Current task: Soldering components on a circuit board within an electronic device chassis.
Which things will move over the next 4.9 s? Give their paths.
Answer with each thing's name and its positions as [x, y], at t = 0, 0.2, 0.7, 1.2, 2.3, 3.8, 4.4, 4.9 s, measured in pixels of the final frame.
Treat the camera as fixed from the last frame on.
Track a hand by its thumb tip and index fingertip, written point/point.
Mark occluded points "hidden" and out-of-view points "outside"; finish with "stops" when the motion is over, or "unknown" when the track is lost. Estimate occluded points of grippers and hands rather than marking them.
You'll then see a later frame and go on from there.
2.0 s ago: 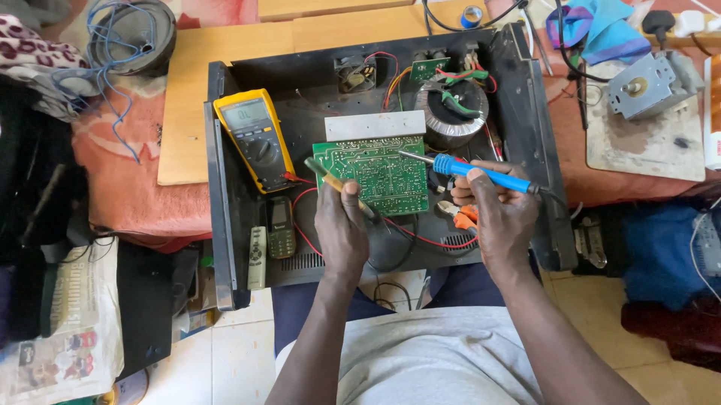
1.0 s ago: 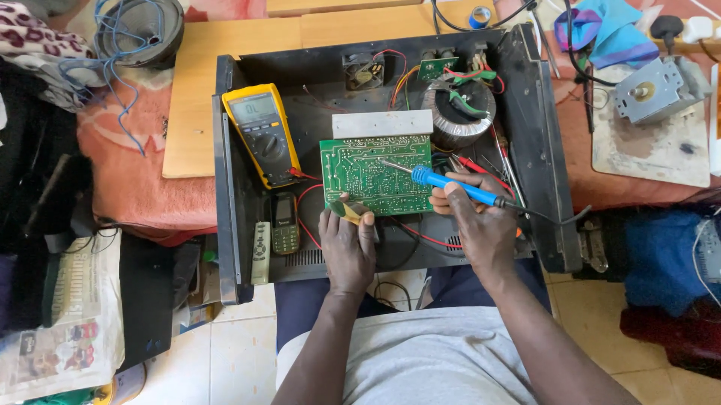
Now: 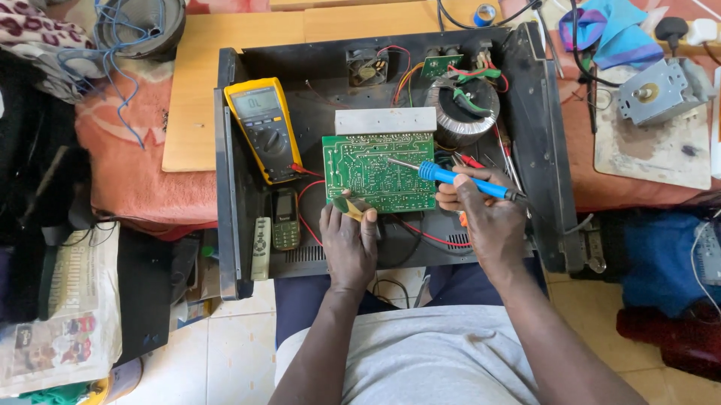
blue soldering iron: [452, 178] [450, 178] [446, 179] [445, 180] [462, 172] [460, 165] [451, 170] [448, 169]
right hand: [462, 178]/[458, 168] [462, 177]/[459, 167] [463, 177]/[459, 167] [459, 178]/[456, 167] [474, 168]/[467, 160] [477, 162]/[466, 155] [465, 168]/[455, 161] [464, 167]/[454, 160]

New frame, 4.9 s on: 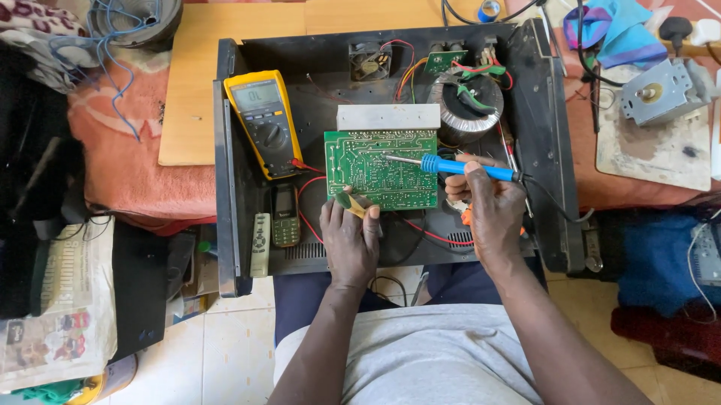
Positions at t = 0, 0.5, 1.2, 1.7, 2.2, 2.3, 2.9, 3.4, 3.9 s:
blue soldering iron: [454, 166] [455, 165] [479, 157] [484, 157] [464, 165] [464, 165] [457, 163] stops
small brush with yellow and green handle: [356, 207] [341, 211] [377, 175] [352, 185] [358, 203] stops
left hand: [376, 209]/[370, 206] [359, 207]/[349, 196] [390, 169]/[382, 164] [367, 167]/[359, 163] [373, 193]/[363, 185] stops
right hand: [470, 165]/[460, 157] [472, 162]/[460, 155] [495, 157]/[484, 149] [500, 156]/[488, 147] [482, 163]/[471, 156] [481, 162]/[469, 156] stops

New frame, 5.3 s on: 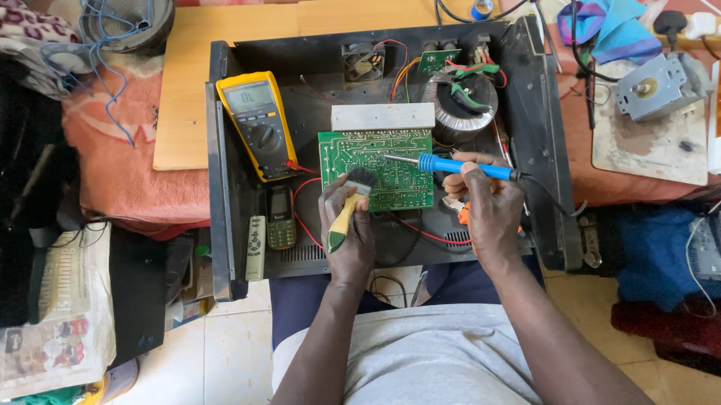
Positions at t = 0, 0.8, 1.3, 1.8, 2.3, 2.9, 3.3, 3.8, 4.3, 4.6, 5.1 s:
blue soldering iron: [452, 165] [455, 162] [447, 162] [450, 161] [447, 163] [447, 164] [448, 164] [487, 152] [476, 150] [458, 164] [453, 167]
small brush with yellow and green handle: [349, 207] [348, 207] [349, 208] [348, 207] [347, 208] [347, 207] [337, 188] [380, 183] [368, 191] [362, 208] [362, 213]
left hand: [362, 198]/[351, 189] [363, 199]/[351, 190] [362, 199]/[351, 190] [362, 199]/[351, 190] [361, 200]/[350, 190] [361, 198]/[350, 189] [352, 179]/[340, 170] [392, 178]/[380, 168] [387, 189]/[384, 189] [378, 205]/[371, 198] [376, 211]/[369, 199]
right hand: [466, 165]/[457, 157] [474, 157]/[461, 150] [462, 156]/[457, 158] [462, 155]/[459, 157] [459, 159]/[457, 157] [459, 162]/[457, 157] [457, 163]/[456, 158] [494, 153]/[494, 148] [488, 150]/[486, 147] [471, 161]/[469, 158] [463, 163]/[462, 158]

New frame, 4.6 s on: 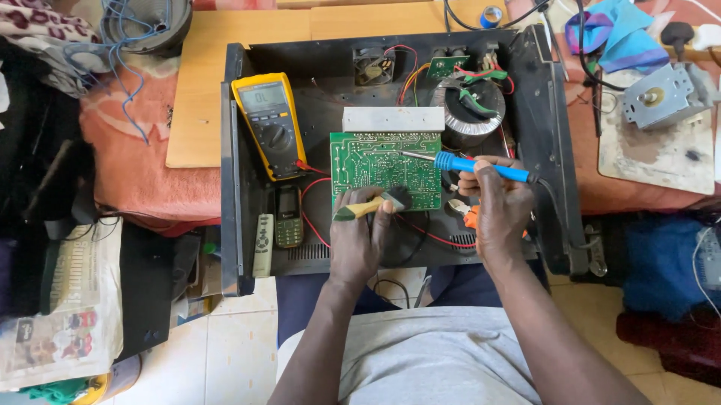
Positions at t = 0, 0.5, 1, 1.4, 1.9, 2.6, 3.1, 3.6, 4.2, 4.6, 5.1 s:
blue soldering iron: [467, 165] [462, 168] [459, 167] [458, 166] [482, 161] [475, 162] [464, 168] [455, 170] stops
small brush with yellow and green handle: [372, 206] [372, 211] [370, 211] [362, 208] [379, 178] [360, 203] [361, 212] stops
left hand: [388, 202]/[381, 197] [386, 209]/[379, 198] [387, 208]/[378, 198] [377, 204]/[367, 190] [390, 172]/[390, 170] [374, 196]/[372, 188] [371, 207]/[371, 197] stops
right hand: [480, 162]/[478, 160] [472, 164]/[471, 160] [471, 163]/[468, 159] [470, 162]/[467, 159] [491, 158]/[489, 156] [490, 159]/[487, 157] [476, 166]/[474, 161] [468, 168]/[464, 163] stops

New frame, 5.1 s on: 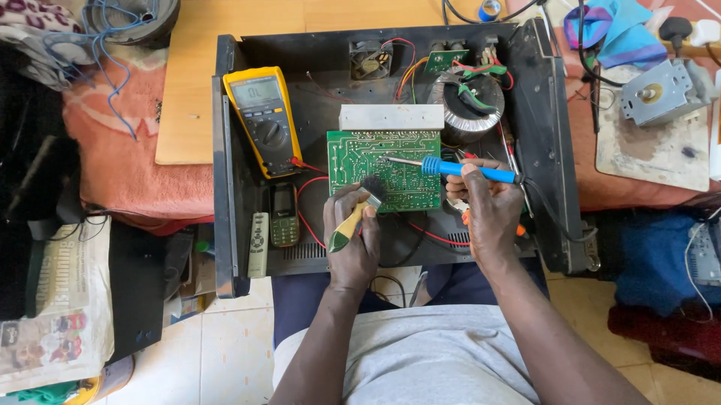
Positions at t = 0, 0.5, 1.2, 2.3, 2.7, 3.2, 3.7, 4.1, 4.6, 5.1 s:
blue soldering iron: [454, 169] [454, 169] [488, 153] [456, 170] [455, 168] [453, 167] [486, 158] [477, 160] [462, 171] [456, 169]
small brush with yellow and green handle: [357, 213] [357, 213] [370, 187] [350, 204] [350, 204] [346, 201] [369, 183] [364, 200] [364, 212] [363, 211]
left hand: [367, 208]/[367, 198] [368, 207]/[366, 195] [381, 183]/[379, 173] [357, 201]/[361, 190] [356, 199]/[360, 189] [353, 195]/[353, 183] [381, 177]/[375, 172] [376, 196]/[380, 193] [375, 209]/[374, 198] [374, 208]/[373, 198]
right hand: [466, 167]/[463, 161] [467, 165]/[463, 159] [499, 154]/[496, 149] [468, 165]/[464, 161] [468, 165]/[464, 160] [467, 164]/[462, 159] [497, 156]/[492, 154] [492, 157]/[488, 156] [474, 167]/[471, 164] [469, 167]/[466, 163]

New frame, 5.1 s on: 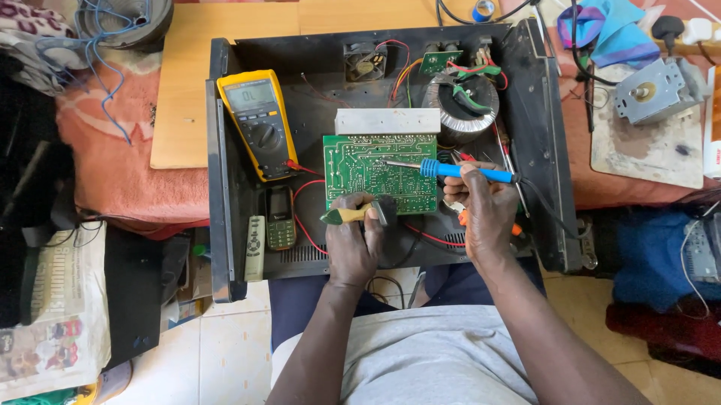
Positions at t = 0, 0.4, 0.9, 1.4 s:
blue soldering iron: [452, 170] [452, 168] [451, 165] [471, 167]
small brush with yellow and green handle: [359, 214] [360, 214] [337, 181] [348, 190]
left hand: [370, 210]/[369, 200] [367, 209]/[368, 198] [353, 178]/[340, 159] [365, 191]/[363, 188]
right hand: [464, 168]/[461, 164] [464, 165]/[461, 163] [463, 163]/[459, 160] [487, 165]/[481, 162]

